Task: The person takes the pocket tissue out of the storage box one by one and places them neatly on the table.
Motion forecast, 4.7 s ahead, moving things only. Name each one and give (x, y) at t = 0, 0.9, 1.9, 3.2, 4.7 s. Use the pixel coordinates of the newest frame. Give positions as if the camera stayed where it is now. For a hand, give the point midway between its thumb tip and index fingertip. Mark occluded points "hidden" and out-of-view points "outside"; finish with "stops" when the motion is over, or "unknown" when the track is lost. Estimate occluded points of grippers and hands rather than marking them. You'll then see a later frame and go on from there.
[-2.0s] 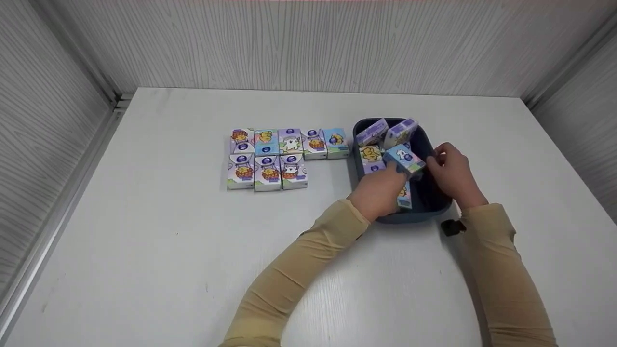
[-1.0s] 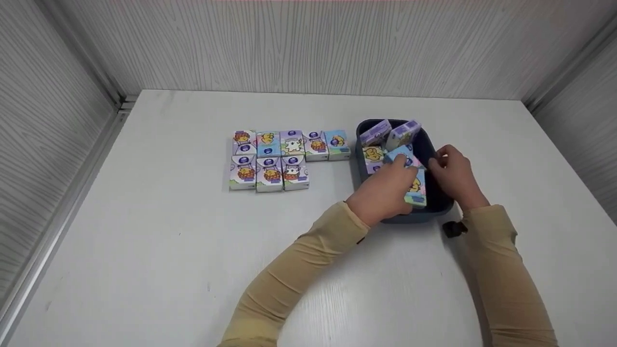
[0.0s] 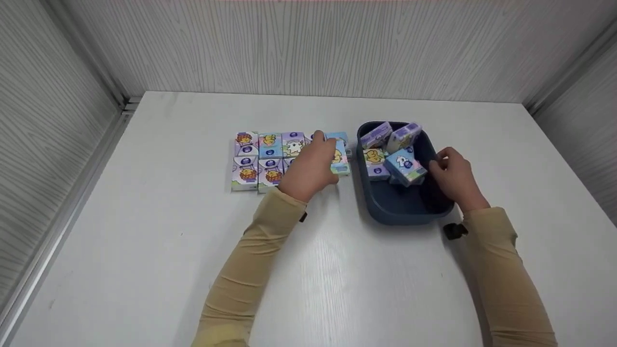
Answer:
blue tissue pack with yellow cartoon: (338, 158) (339, 183) hidden (321, 170) (321, 170)
left hand: (333, 158) (334, 172) (328, 172) (364, 156) (406, 178)

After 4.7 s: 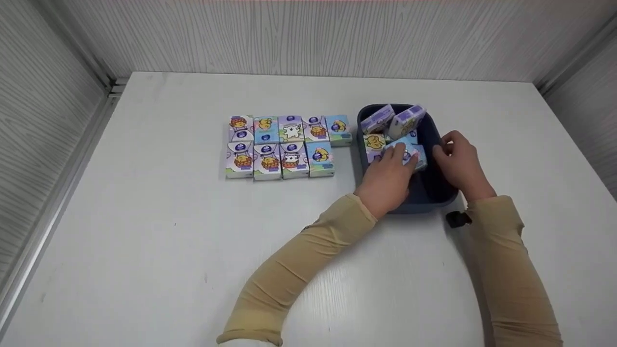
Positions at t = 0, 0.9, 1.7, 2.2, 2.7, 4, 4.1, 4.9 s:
blue tissue pack with white cartoon: (406, 149) (407, 155) (416, 142) (370, 118) (356, 136) (346, 155) (345, 154) (351, 152)
left hand: (409, 165) (410, 166) (419, 152) (377, 133) (360, 142) (352, 164) (351, 165) (376, 127)

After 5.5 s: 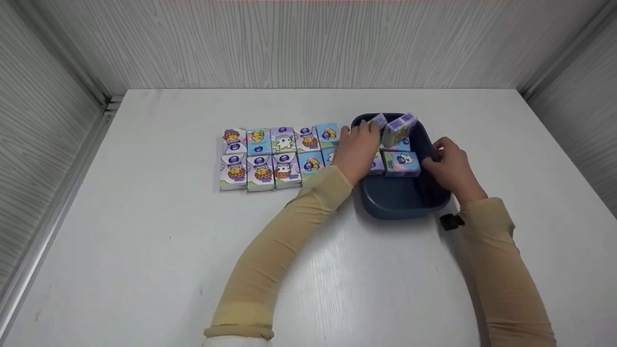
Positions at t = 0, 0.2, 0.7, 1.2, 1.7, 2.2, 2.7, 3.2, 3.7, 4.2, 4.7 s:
purple tissue pack with yellow puppy: (377, 123) (378, 123) (386, 140) (390, 145) (394, 145) (386, 133) (337, 136) (264, 194) (240, 207) (231, 205) (232, 202)
left hand: (370, 127) (370, 123) (373, 133) (381, 138) (391, 147) (388, 137) (338, 138) (269, 197) (247, 214) (238, 213) (238, 209)

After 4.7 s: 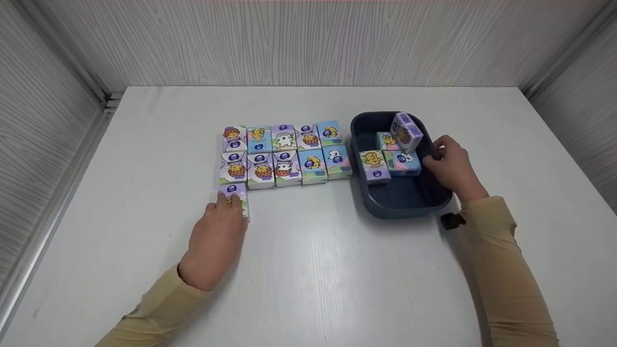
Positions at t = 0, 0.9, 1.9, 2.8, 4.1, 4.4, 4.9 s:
purple tissue pack with yellow puppy: (374, 166) (374, 166) (374, 166) (384, 162) (408, 192) (407, 193) (411, 180)
left hand: (238, 207) (235, 211) (360, 179) (381, 186) (401, 194) (401, 191) (407, 187)

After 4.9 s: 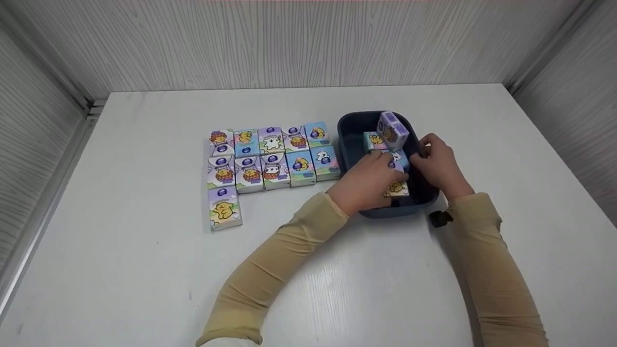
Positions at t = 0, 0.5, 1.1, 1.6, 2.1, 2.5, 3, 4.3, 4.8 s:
purple tissue pack with yellow puppy: (396, 180) (380, 171) (304, 220) (269, 218) (258, 209) (253, 205) stops
left hand: (394, 186) (379, 177) (303, 224) (270, 222) (257, 215) (256, 214) (254, 212) (377, 168) (387, 166)

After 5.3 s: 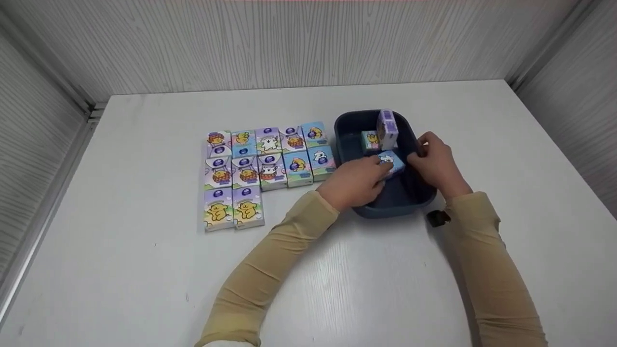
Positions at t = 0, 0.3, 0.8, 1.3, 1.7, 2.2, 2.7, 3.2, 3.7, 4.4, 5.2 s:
blue tissue pack with white cartoon: (388, 164) (387, 165) (386, 169) (384, 171) (386, 174) (385, 180) (390, 167) (362, 163) (313, 190) (292, 214) (281, 204)
left hand: (383, 171) (380, 178) (381, 182) (379, 184) (381, 184) (381, 177) (393, 164) (366, 159) (316, 187) (293, 214) (280, 212)

